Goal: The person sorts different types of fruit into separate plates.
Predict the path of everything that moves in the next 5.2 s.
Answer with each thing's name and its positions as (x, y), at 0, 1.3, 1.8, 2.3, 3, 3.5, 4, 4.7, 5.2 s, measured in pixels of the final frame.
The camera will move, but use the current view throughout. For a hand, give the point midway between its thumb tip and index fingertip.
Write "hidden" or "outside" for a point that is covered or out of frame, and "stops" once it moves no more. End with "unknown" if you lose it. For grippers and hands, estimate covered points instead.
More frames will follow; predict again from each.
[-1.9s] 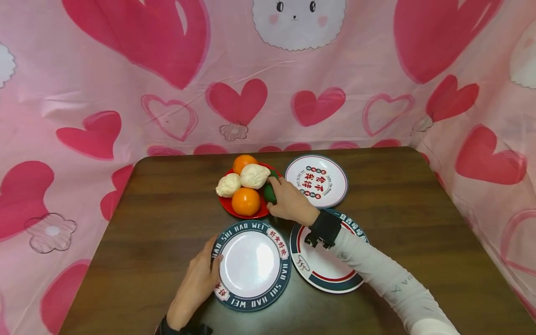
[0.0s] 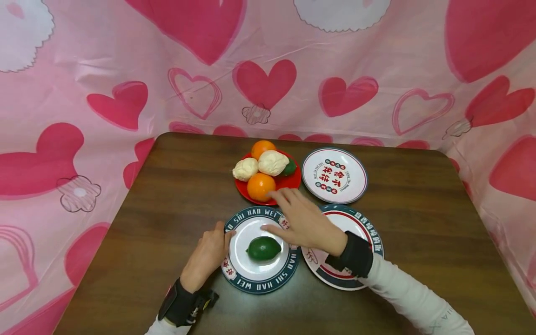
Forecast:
green lime: (289, 167) (298, 164) (314, 160) (281, 181) (252, 229) (253, 226) (257, 222) stops
left hand: (225, 235) (224, 235) (224, 236) (223, 235) (224, 236) (224, 236) (223, 235) (223, 197) (245, 160)
right hand: (261, 213) (289, 168) (307, 162) (268, 185) (238, 233) (241, 228) (307, 198) (373, 241) (370, 243)

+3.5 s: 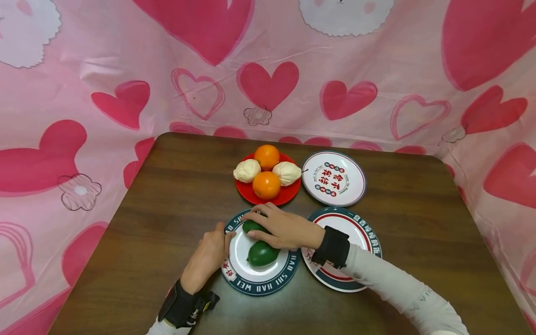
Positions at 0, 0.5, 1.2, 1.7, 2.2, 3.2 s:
wrinkled cream-white fruit: (246, 170) (246, 170) (246, 170) (246, 170) (253, 171) (315, 182)
left hand: (225, 237) (224, 235) (225, 198) (248, 161) (254, 179) (320, 187)
right hand: (243, 228) (308, 199) (371, 243) stops

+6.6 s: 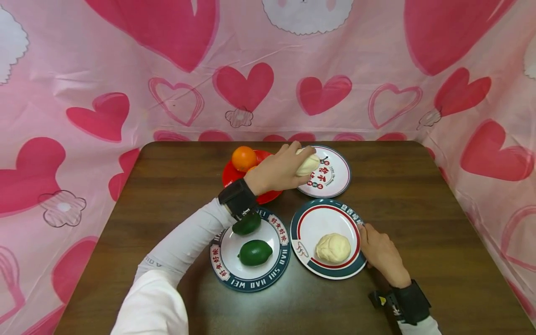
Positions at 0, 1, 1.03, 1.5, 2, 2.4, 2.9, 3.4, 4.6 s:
wrinkled cream-white fruit with stem: (307, 163) (335, 219) stops
orange: (258, 180) (258, 180) (258, 180) (258, 180) (258, 180) (256, 177) (254, 176) (257, 181) (328, 168)
left hand: (310, 166) (341, 225) (341, 225) (342, 226) (327, 207) (272, 171) (259, 176) (262, 182) (334, 168)
right hand: (358, 235) (358, 236) (358, 236) (358, 235) (357, 234) (365, 204) (348, 169) (344, 171) (344, 172)

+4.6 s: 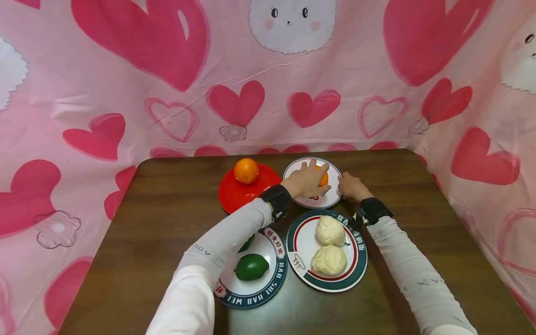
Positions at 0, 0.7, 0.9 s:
left hand: (326, 178) (325, 171) (300, 151)

